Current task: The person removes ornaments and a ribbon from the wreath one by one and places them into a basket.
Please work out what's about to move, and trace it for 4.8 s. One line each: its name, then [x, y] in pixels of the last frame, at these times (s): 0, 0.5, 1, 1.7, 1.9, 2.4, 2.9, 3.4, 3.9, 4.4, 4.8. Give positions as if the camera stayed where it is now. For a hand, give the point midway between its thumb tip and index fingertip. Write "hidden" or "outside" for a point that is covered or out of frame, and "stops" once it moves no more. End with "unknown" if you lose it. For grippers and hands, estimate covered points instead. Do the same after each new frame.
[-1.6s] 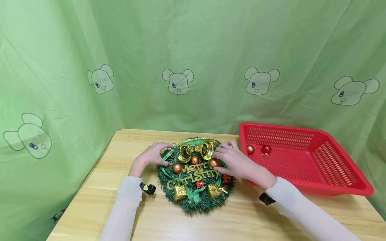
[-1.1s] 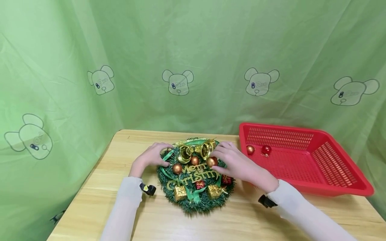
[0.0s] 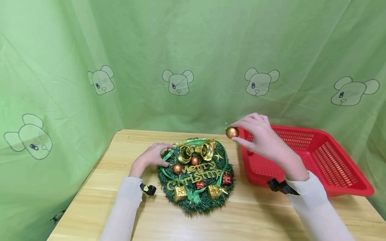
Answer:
copper-gold ball ornament: [232, 133] [243, 123] [244, 123] [256, 125] [258, 126] [262, 132] [261, 136] [262, 137] [263, 138] [261, 140] [261, 142]
right hand: [241, 134] [252, 126] [254, 126] [264, 127] [266, 129] [270, 133] [268, 137] [268, 138] [269, 139] [268, 140] [268, 142]

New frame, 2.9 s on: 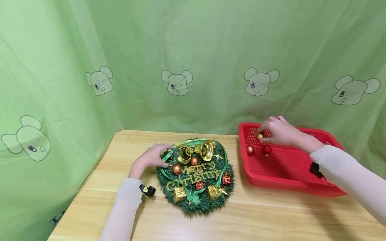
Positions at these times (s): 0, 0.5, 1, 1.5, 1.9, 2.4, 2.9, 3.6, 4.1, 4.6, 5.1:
copper-gold ball ornament: [261, 136] [261, 137] [263, 139] [261, 140] [261, 142] [260, 143] [259, 145] stops
right hand: [268, 137] [268, 138] [269, 139] [268, 140] [268, 142] [266, 143] stops

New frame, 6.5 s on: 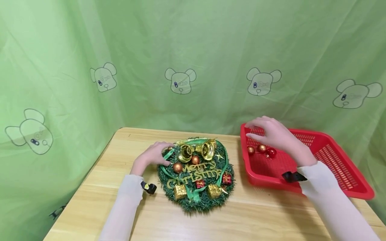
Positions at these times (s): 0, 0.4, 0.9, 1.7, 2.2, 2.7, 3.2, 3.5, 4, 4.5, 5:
right hand: [255, 132] [238, 133] [213, 139] [191, 155] [189, 162] [188, 165] [188, 168] stops

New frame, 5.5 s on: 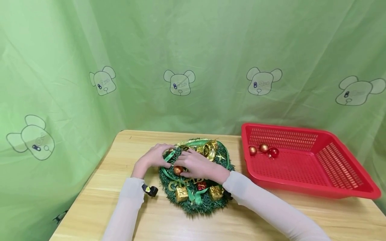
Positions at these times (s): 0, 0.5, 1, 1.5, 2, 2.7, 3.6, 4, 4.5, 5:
copper-gold ball ornament: [178, 170] [179, 169] [182, 165] [188, 162] [193, 161] [198, 161] [206, 155] [210, 156] [218, 151] [229, 146]
right hand: [187, 170] [188, 169] [191, 165] [197, 162] [202, 161] [207, 161] [215, 155] [218, 156] [227, 153] [237, 149]

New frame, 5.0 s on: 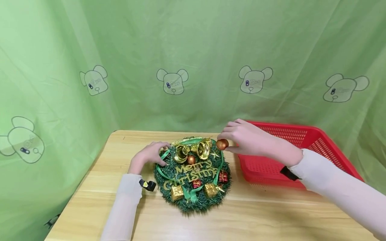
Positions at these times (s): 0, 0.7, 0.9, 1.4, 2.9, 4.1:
copper-gold ball ornament: [223, 144] [244, 136] [249, 136] [255, 142] [254, 148] [251, 150]
right hand: [231, 146] [252, 137] [258, 138] [264, 145] [261, 149] [258, 151]

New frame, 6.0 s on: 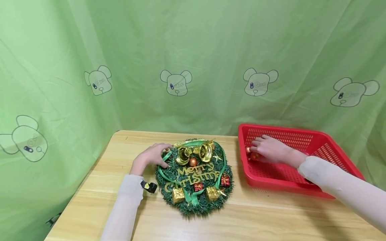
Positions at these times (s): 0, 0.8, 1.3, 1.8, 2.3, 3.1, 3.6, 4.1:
right hand: [261, 155] [260, 151] [259, 143] [247, 140] [219, 147] [201, 157] [201, 159] [201, 161]

